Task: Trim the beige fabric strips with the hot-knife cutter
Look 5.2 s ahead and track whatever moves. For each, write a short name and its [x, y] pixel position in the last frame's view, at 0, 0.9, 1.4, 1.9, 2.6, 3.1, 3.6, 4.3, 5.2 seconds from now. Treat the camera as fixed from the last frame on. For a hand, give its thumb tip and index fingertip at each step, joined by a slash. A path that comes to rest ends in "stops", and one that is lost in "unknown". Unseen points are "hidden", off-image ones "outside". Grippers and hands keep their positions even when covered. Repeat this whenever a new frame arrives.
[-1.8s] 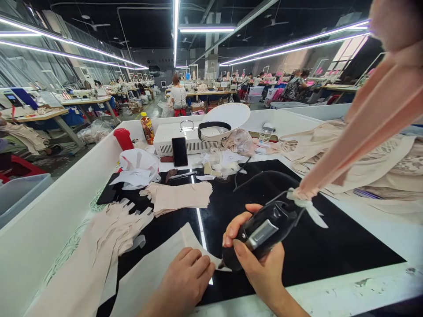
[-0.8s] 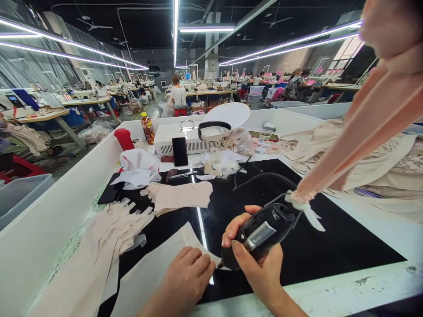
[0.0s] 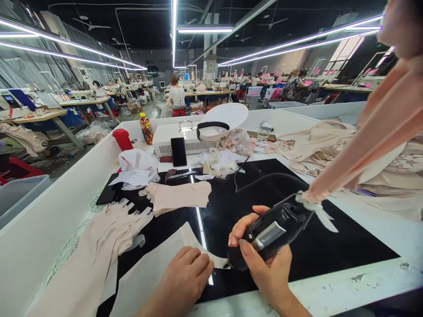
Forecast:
black hot-knife cutter: [270, 232] [267, 201] [257, 210] [247, 209] [239, 210] [244, 205] [240, 208] [240, 225] [250, 223]
pale beige fabric piece: [157, 273] [194, 261] [194, 276] [190, 275] [188, 276] [187, 277] [187, 279] [186, 282] [188, 282]
left hand: [207, 266]/[213, 264] [181, 264]/[191, 269] [209, 265]/[213, 248] [209, 274]/[213, 243] [205, 271]/[213, 241] [203, 271]/[207, 247] [204, 273]/[211, 244] [202, 272]/[215, 234] [195, 258]/[198, 247]
right hand: [238, 234]/[256, 212] [242, 203]/[258, 187] [230, 213]/[246, 194] [222, 214]/[238, 196] [215, 215]/[230, 199] [220, 209]/[235, 196] [216, 212]/[231, 196] [213, 229]/[229, 207] [220, 227]/[237, 204]

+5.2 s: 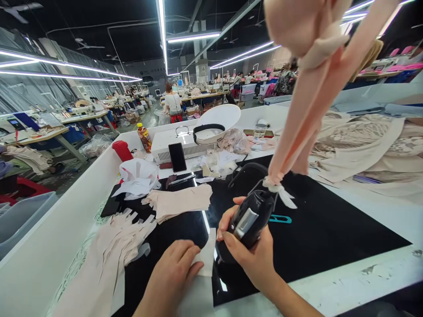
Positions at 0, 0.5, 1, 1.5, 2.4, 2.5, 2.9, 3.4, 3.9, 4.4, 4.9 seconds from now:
black hot-knife cutter: [249, 223] [253, 221] [249, 220] [251, 217] [217, 196] [217, 196] [221, 196] [221, 201] [229, 203] [223, 208] [251, 211]
pale beige fabric piece: [196, 289] [194, 262] [192, 273] [193, 274] [198, 269] [197, 270] [198, 269] [198, 269] [197, 272] [195, 274] [188, 268]
left hand: [201, 263]/[203, 252] [188, 274]/[203, 276] [195, 248]/[201, 243] [196, 247]/[201, 244] [197, 248]/[202, 245] [196, 247]/[202, 246] [196, 249]/[201, 249] [196, 251]/[201, 249] [202, 255]/[206, 253] [200, 254]/[206, 254] [203, 258]/[210, 260]
right hand: [220, 230]/[234, 205] [226, 225]/[238, 203] [226, 222]/[237, 203] [228, 221]/[237, 202] [199, 200]/[210, 185] [199, 201]/[210, 186] [201, 201]/[212, 186] [202, 205]/[213, 190] [208, 206]/[220, 190] [205, 210]/[216, 194] [227, 215]/[239, 197]

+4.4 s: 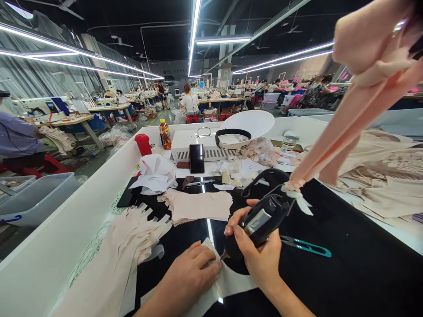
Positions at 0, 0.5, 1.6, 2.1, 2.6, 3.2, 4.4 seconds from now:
black hot-knife cutter: [258, 225] [297, 237] [312, 256] [312, 256] [303, 246] [285, 243] [268, 231]
pale beige fabric piece: [210, 291] [204, 283] [185, 283] [183, 284] [180, 285] [179, 286] [177, 285]
left hand: [217, 269]/[223, 270] [222, 275]/[229, 279] [240, 297]/[236, 277] [245, 304]/[239, 279] [243, 303]/[239, 279] [244, 302]/[240, 280] [233, 299]/[237, 279]
right hand: [234, 222]/[248, 206] [264, 235]/[281, 216] [274, 249]/[299, 229] [270, 249]/[295, 229] [265, 242]/[290, 223] [253, 240]/[275, 220] [239, 229]/[258, 212]

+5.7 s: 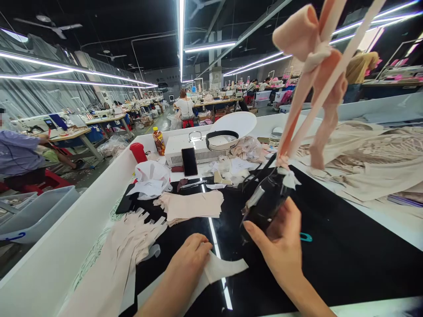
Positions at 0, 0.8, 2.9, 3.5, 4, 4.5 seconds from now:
black hot-knife cutter: [264, 203] [276, 212] stops
pale beige fabric piece: [197, 277] [192, 246] [153, 288] [179, 284] stops
left hand: [200, 253]/[212, 252] [180, 202]/[178, 193] [149, 256]/[147, 269] [182, 253]/[178, 271] [182, 244]/[179, 262] [182, 241]/[179, 257]
right hand: [247, 218]/[269, 197] [199, 245]/[201, 251] [182, 265]/[179, 242] [185, 270]/[189, 277] unknown

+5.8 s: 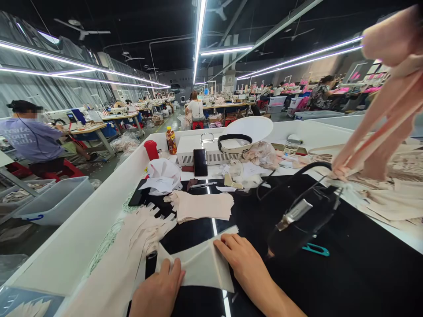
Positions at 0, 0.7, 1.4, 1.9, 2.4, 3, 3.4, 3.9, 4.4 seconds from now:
black hot-knife cutter: [299, 218] [299, 218] [299, 218] [303, 238] [293, 256] [294, 257] [293, 255] stops
left hand: [174, 269]/[175, 266] [162, 264]/[181, 250] [202, 270]/[216, 269] [240, 287]/[239, 294] [238, 288]/[238, 299] [241, 281]/[236, 286] [239, 288]/[240, 293] [233, 287]/[241, 297] [234, 288]/[244, 297]
right hand: [231, 247]/[216, 246] [242, 254]/[221, 250] [282, 232]/[332, 200] [267, 241]/[282, 216] [268, 269]/[273, 235] [268, 272]/[273, 239] [267, 272]/[272, 239] [266, 269]/[270, 240] [266, 268]/[270, 238]

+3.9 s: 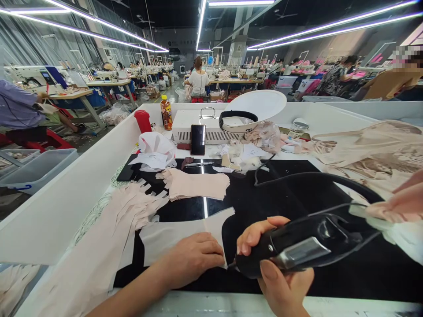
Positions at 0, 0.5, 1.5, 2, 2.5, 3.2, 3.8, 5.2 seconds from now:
black hot-knife cutter: [304, 245] [302, 244] [302, 242] [292, 243] [302, 260] [315, 200] [310, 208] [308, 206]
pale beige fabric piece: [182, 239] [182, 238] [182, 238] [182, 239] [181, 243] [178, 248] stops
left hand: [220, 259]/[227, 268] [221, 261]/[229, 268] [220, 260]/[230, 269] [214, 255]/[230, 261] [213, 266]/[226, 272] [225, 261]/[235, 263] [239, 229]/[235, 241] [235, 229]/[234, 240]
right hand: [263, 254]/[270, 224] [263, 253]/[271, 222] [259, 247]/[270, 221] [254, 245]/[266, 222] [259, 262]/[268, 233] [275, 201]/[289, 190] [271, 207]/[285, 195] [266, 207]/[280, 202]

